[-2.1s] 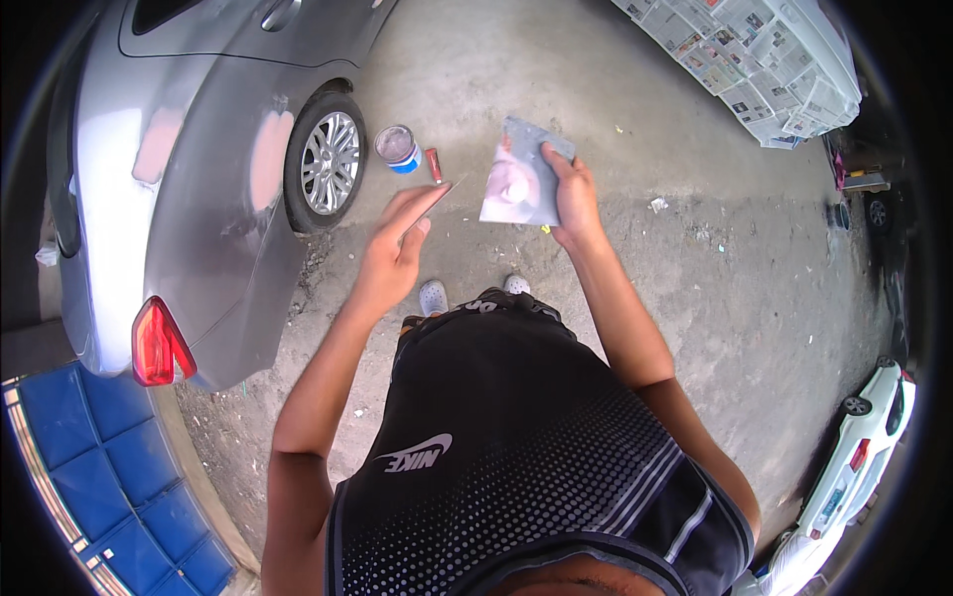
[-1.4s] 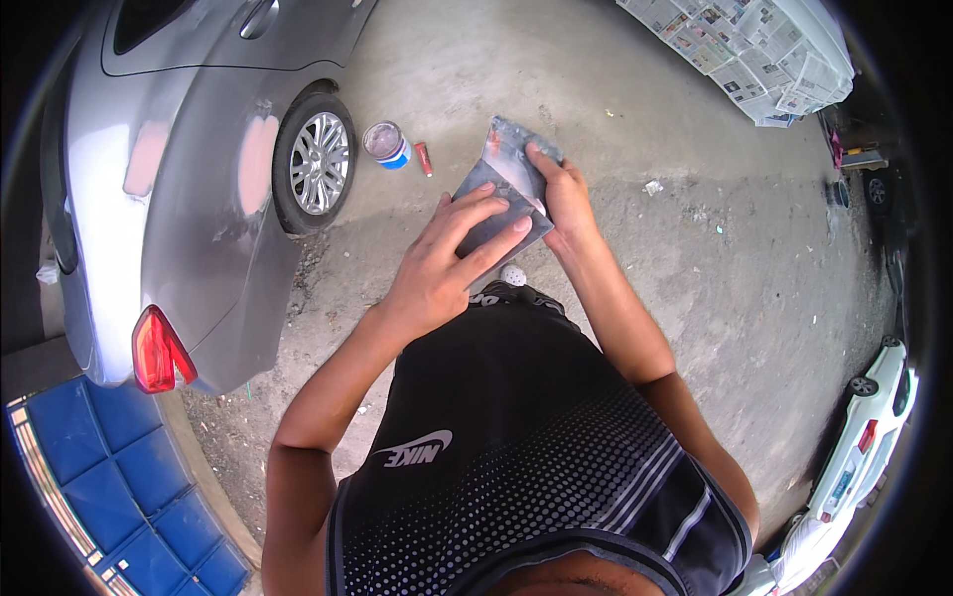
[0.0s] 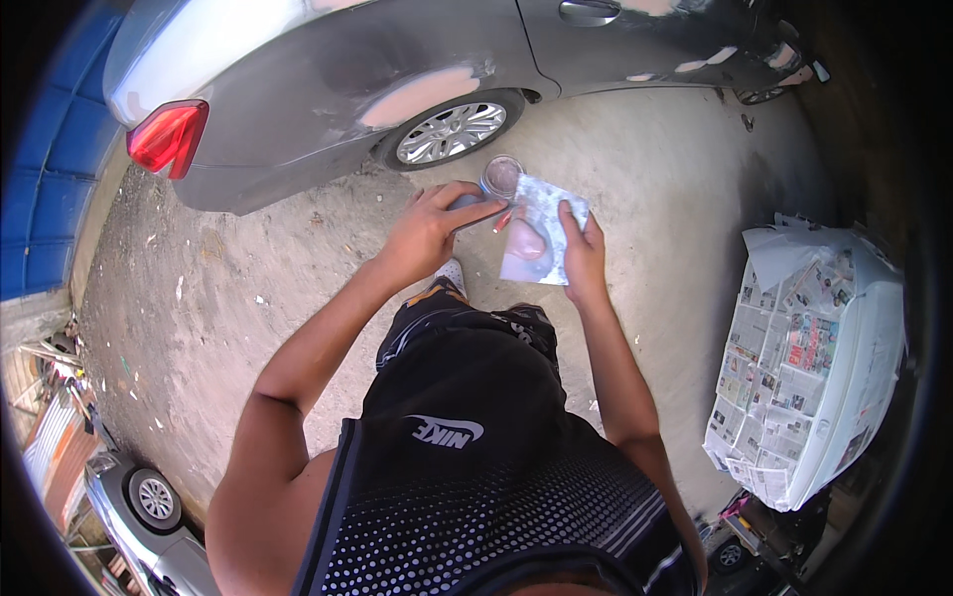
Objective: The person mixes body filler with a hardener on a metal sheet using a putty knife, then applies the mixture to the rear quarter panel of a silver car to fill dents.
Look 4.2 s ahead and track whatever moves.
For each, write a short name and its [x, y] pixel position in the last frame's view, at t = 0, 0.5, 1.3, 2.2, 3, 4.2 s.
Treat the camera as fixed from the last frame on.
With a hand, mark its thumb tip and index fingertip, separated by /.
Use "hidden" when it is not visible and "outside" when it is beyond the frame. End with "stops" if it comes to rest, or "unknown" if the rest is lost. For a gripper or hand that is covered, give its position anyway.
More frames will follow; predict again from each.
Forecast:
wide metal putty spreader: [471, 203] [503, 154] [491, 174] [489, 176] stops
metal mixing sheet with pink filler: [542, 232] [548, 87] [500, 150] [492, 156] [491, 126] [489, 147]
left hand: [453, 234]/[506, 212] [501, 199]/[535, 156] [503, 195]/[499, 158] [500, 192]/[497, 167] [491, 196]/[499, 166] [488, 189]/[498, 163]
right hand: [569, 204]/[558, 201] [562, 65]/[548, 68] [494, 134]/[490, 139] [486, 148]/[477, 148] [497, 115]/[486, 115] [489, 138]/[482, 137]

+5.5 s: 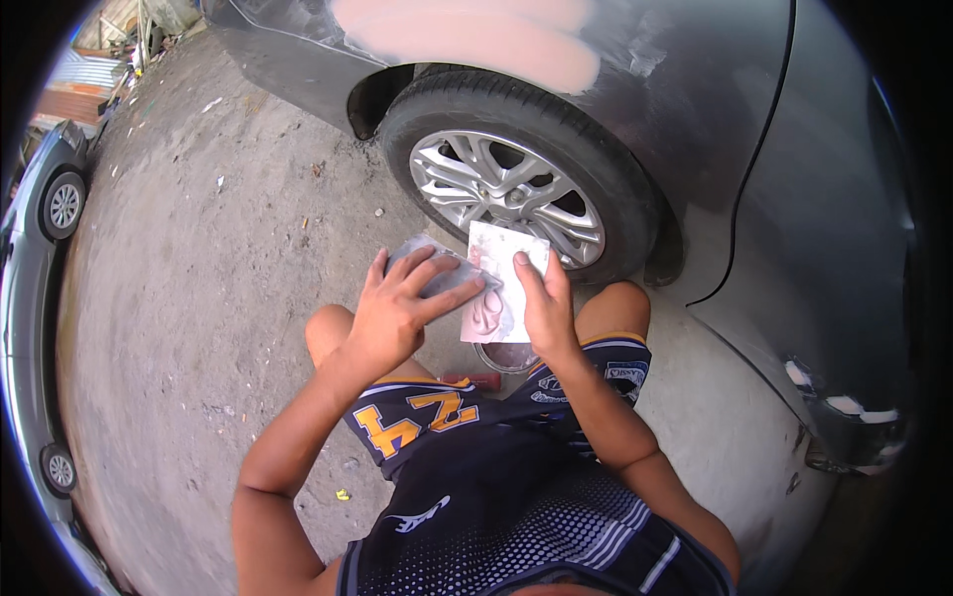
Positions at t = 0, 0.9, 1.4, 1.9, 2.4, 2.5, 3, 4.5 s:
wide metal putty spreader: [439, 273] [450, 302] [417, 304] [436, 322] [394, 281] [380, 291] [439, 325] [426, 65]
metal mixing sheet with pink filler: [503, 283] [511, 282] [508, 229] [519, 242] [529, 232] [527, 235] [519, 248] [593, 315]
left hand: [424, 314]/[481, 291] [452, 345]/[475, 295] [408, 325]/[415, 273] [425, 349]/[463, 318] [393, 300]/[413, 260] [406, 318]/[407, 268] [424, 353]/[457, 312] [413, 107]/[402, 38]
right hand: [518, 257]/[514, 248] [523, 256]/[512, 238] [508, 194]/[500, 186] [516, 206]/[504, 196] [530, 204]/[512, 197] [532, 208]/[511, 201] [521, 217]/[514, 201] [598, 294]/[592, 276]

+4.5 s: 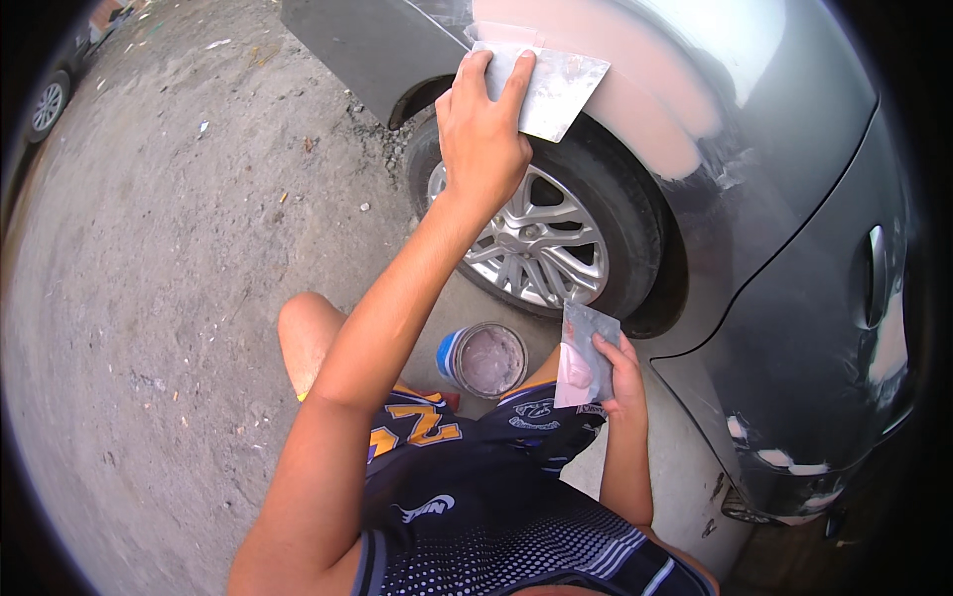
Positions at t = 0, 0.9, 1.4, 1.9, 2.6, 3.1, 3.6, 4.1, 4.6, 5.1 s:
wide metal putty spreader: [536, 89] [578, 93] [586, 126] [624, 135] [577, 115] [541, 99] [548, 100] [565, 93] [579, 124] [630, 129]
metal mixing sheet with pink filler: [587, 355] [576, 358] [572, 361] [568, 362] [563, 366] [556, 367] stops
left hand: [499, 121]/[531, 55] [533, 123]/[577, 62] [545, 147]/[587, 91] [580, 150]/[625, 100] [533, 135]/[571, 82] [506, 126]/[536, 68] [498, 122]/[537, 61] [526, 122]/[561, 63] [541, 139]/[582, 85] [582, 151]/[632, 103]
right hand: [596, 336]/[589, 319] [585, 341]/[580, 321] [581, 344]/[575, 324] [577, 344]/[568, 326] [570, 346]/[561, 331] [563, 349]/[557, 334] stops

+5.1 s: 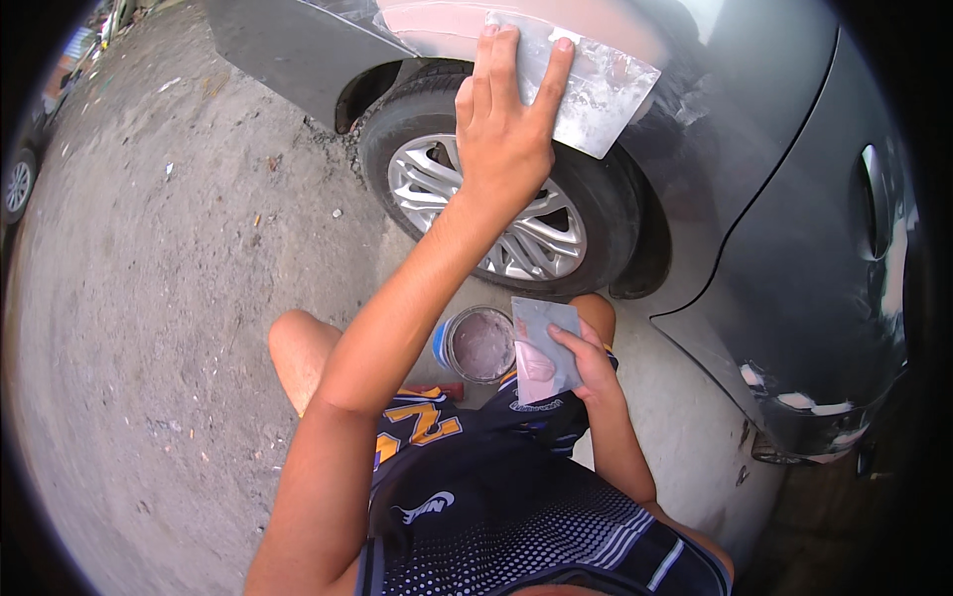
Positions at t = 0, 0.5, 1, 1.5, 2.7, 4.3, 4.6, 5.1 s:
wide metal putty spreader: [575, 85] [586, 132] [470, 331] [401, 258] hidden [421, 14] outside hidden
metal mixing sheet with pink filler: [546, 349] [553, 352] [500, 283] [521, 264] outside outside outside outside
left hand: [530, 118]/[569, 56] [536, 153]/[580, 99] [463, 358]/[492, 319] [400, 286]/[420, 246] unknown
right hand: [553, 330]/[542, 315] [561, 330]/[552, 315] [505, 253]/[486, 243] [554, 229]/[527, 223] unknown

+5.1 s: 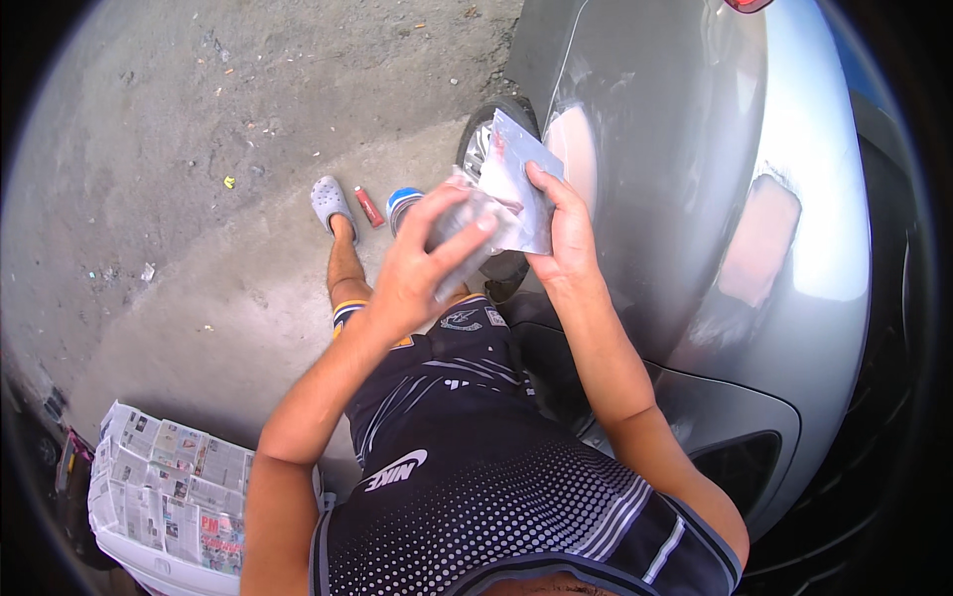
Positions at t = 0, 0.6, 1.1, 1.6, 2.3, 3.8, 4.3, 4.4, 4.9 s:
wide metal putty spreader: [468, 231] [432, 226] [420, 208] [440, 196] [533, 135] [547, 137] [551, 188] [551, 203] [519, 163]
metal mixing sheet with pink filler: [520, 182] [557, 139] [510, 196] [532, 187] [757, 344] stops
left hand: [456, 257]/[484, 217] [416, 252]/[475, 236] [410, 245]/[456, 231] [423, 236]/[487, 235] [527, 164]/[541, 132] [543, 164]/[549, 129] [536, 213]/[564, 171] [533, 229]/[566, 190] [519, 185]/[525, 154]
right hand: [533, 169]/[517, 154] [580, 129]/[570, 117] [517, 169]/[504, 156] [540, 160]/[535, 140] [781, 324]/[777, 304] [772, 346]/[777, 300] [774, 352]/[780, 304] [775, 353]/[781, 304] [776, 341]/[780, 301]

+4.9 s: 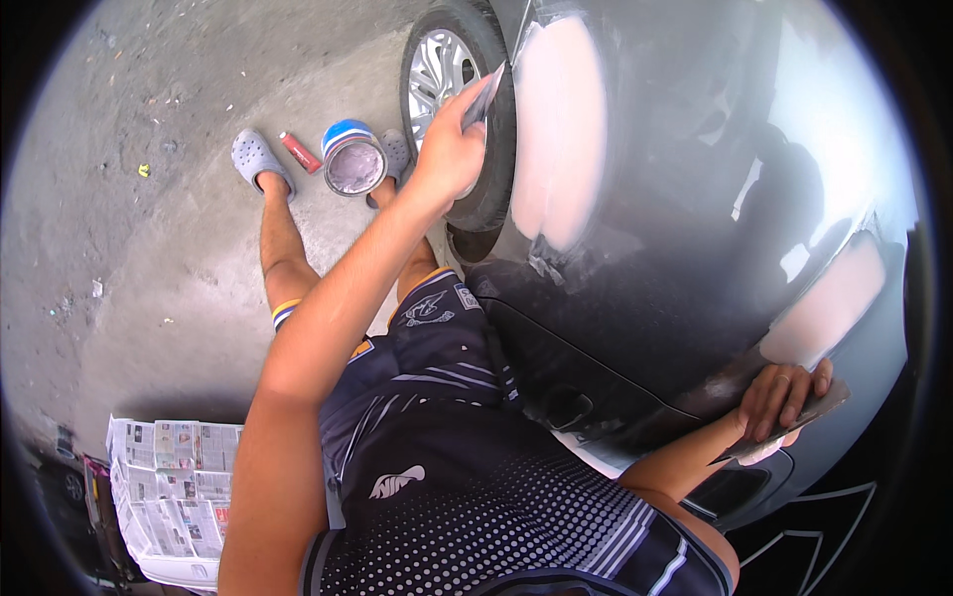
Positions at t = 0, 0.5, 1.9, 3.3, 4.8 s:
wide metal putty spreader: [482, 98] [515, 75] [525, 43] [492, 89] [509, 49]
left hand: [483, 131]/[491, 83] [506, 116]/[515, 65] [515, 89]/[524, 40] [480, 130]/[494, 84] [507, 88]/[509, 47]

